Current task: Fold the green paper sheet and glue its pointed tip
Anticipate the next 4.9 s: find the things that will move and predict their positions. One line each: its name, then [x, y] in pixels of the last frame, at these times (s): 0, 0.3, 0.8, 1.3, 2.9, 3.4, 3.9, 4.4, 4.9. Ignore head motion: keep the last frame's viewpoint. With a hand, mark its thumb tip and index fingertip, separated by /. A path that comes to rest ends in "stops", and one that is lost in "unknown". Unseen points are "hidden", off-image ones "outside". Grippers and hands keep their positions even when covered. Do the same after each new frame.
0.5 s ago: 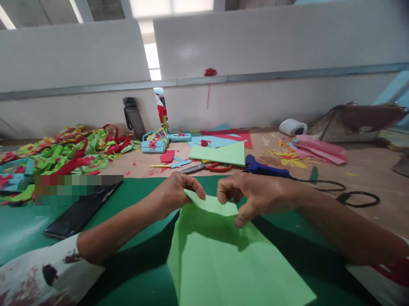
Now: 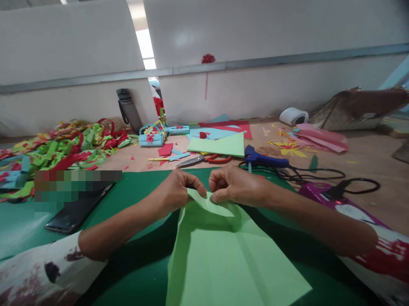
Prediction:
large creased green paper sheet: [225, 253] [217, 252] [213, 253] [217, 221] [233, 237] [221, 238] [222, 250] [227, 242] [213, 248]
left hand: [207, 202]/[208, 199] [201, 210]/[209, 199] [204, 208]/[210, 197] [194, 185]/[198, 179] [198, 189]/[200, 184] [199, 192]/[201, 187] [209, 199]/[207, 194] [187, 200]/[209, 182] [199, 191]/[207, 195]
right hand: [212, 200]/[214, 194] [213, 200]/[209, 193] [211, 200]/[212, 204] [206, 170]/[202, 167] [216, 188]/[210, 190] [225, 197]/[214, 194] [209, 197]/[209, 191] [214, 196]/[216, 197] [214, 193]/[217, 197]

